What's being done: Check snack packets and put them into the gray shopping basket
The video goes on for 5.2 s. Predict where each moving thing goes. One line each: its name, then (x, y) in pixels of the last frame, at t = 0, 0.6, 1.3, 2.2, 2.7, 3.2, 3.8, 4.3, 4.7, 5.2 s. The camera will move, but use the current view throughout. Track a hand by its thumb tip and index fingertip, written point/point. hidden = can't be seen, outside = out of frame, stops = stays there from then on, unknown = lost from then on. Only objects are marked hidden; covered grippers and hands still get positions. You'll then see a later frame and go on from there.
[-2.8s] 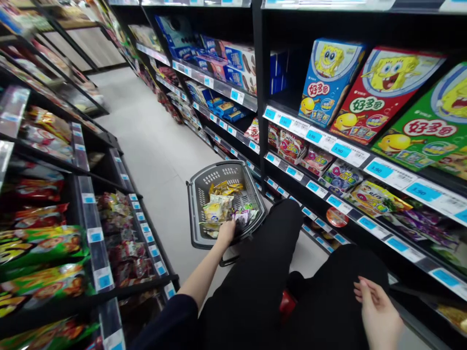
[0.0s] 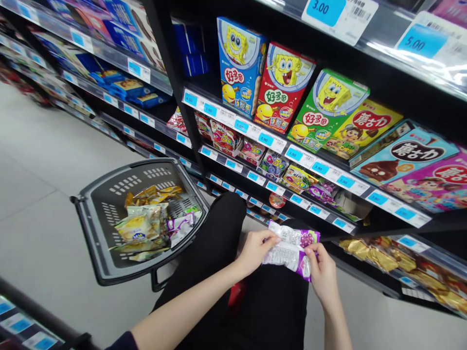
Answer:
purple grape candy packet: (291, 249) (292, 255) (284, 243) (284, 240) (285, 244) (292, 243) (297, 260) (300, 254) (302, 251) (300, 250)
left hand: (279, 239)/(282, 244) (278, 236)/(281, 229) (271, 227)/(276, 231) (273, 226)/(278, 230) (275, 227)/(277, 235) (270, 220)/(286, 234) (281, 254)/(284, 244) (285, 265)/(287, 260) (288, 261)/(282, 263) (284, 252)/(286, 254)
right hand: (307, 248)/(307, 256) (312, 250)/(319, 242) (303, 257)/(307, 234) (305, 244)/(305, 242) (306, 248)/(306, 251) (312, 246)/(312, 247) (316, 251)/(318, 245) (318, 240)/(316, 239) (321, 236)/(321, 236) (326, 248)/(323, 249)

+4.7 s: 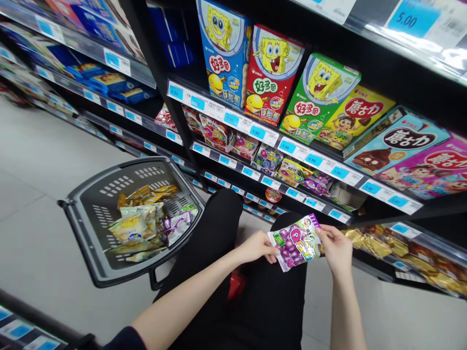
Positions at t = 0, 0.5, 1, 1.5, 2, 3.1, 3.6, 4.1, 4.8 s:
purple grape candy packet: (297, 243) (294, 242) (290, 235) (294, 241) (293, 242) (272, 235) (130, 228) (174, 225) (174, 225)
left hand: (284, 254)/(278, 256) (279, 246)/(282, 247) (271, 231)/(271, 223) (279, 256)/(279, 248) (281, 259)/(280, 252) (259, 222)/(273, 247) (149, 222)/(153, 221) unknown
right hand: (315, 227)/(316, 228) (320, 239)/(317, 241) (316, 245)/(313, 243) (313, 229)/(314, 233) (309, 222)/(314, 232) (278, 255)/(270, 255) (248, 266)/(246, 261) (274, 251)/(269, 250) (338, 189)/(336, 190)

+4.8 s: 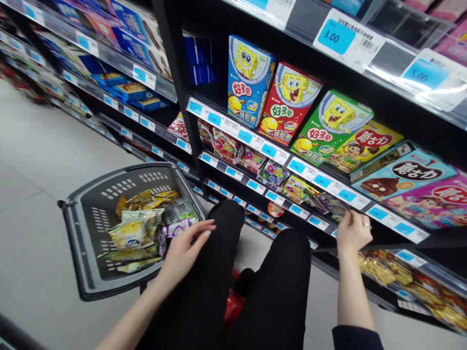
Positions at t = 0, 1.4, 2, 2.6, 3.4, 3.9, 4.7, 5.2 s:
purple grape candy packet: (331, 206) (295, 274) (291, 275) (290, 283) (300, 292) (299, 287) (297, 282) (297, 292)
left hand: (211, 233)/(214, 226) (283, 269)/(286, 257) (283, 264)/(287, 266) (283, 272)/(277, 270) (284, 285)/(284, 280) (282, 280)/(282, 274) (281, 278)/(282, 272) (282, 287)/(281, 281)
right hand: (345, 211)/(343, 212) (308, 277)/(302, 275) (305, 270)/(305, 282) (308, 275)/(313, 276) (327, 292)/(317, 289) (329, 303)/(320, 284) (326, 289)/(325, 269) (323, 291)/(321, 290)

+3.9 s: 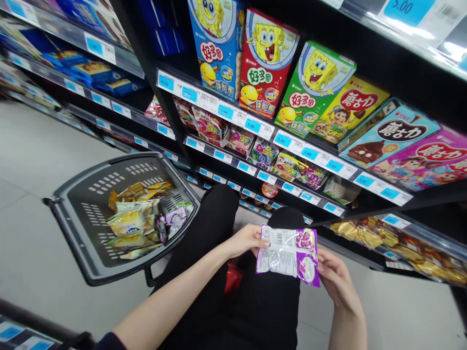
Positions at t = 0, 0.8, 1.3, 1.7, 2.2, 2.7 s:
purple grape candy packet: (287, 253) (286, 249) (287, 257) (287, 255) (287, 243) (285, 241)
left hand: (271, 248)/(273, 244) (271, 247)/(272, 242) (272, 254)/(271, 250) (272, 251)/(273, 247) (268, 239)/(266, 244) (267, 227)/(269, 215)
right hand: (315, 263)/(307, 249) (313, 252)/(312, 236) (311, 254)/(310, 254) (308, 248)/(307, 244) (309, 249)/(310, 252) (309, 255)/(308, 252)

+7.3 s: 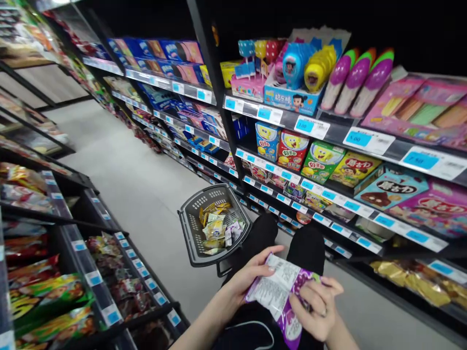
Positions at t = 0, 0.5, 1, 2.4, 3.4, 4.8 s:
purple grape candy packet: (283, 295) (287, 268) (310, 269) (315, 277) (317, 280) (328, 295)
left hand: (275, 273)/(282, 248) (275, 271)/(281, 242) (303, 271)/(301, 249) (299, 270)/(301, 265) (292, 264)/(293, 264) (303, 282)/(308, 271)
right hand: (300, 294)/(287, 303) (305, 287)/(310, 265) (322, 282)/(321, 270) (336, 282)/(329, 287) (341, 287)/(336, 293) (354, 282)/(365, 276)

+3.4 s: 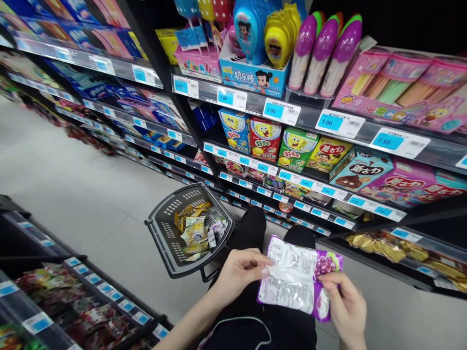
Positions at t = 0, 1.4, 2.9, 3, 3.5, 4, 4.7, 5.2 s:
purple grape candy packet: (299, 279) (311, 296) (296, 268) (298, 269) (299, 270) (302, 277) (278, 280) (254, 273)
left hand: (272, 270)/(274, 268) (283, 292)/(289, 273) (279, 262)/(285, 252) (280, 262)/(285, 254) (280, 262)/(288, 253) (285, 268)/(290, 276) (260, 273)/(259, 295) (224, 263)/(230, 247)
right hand: (323, 281)/(319, 286) (334, 277)/(344, 266) (330, 271)/(327, 253) (330, 272)/(329, 261) (330, 265)/(327, 257) (324, 265)/(326, 281) (312, 293)/(305, 290) unknown

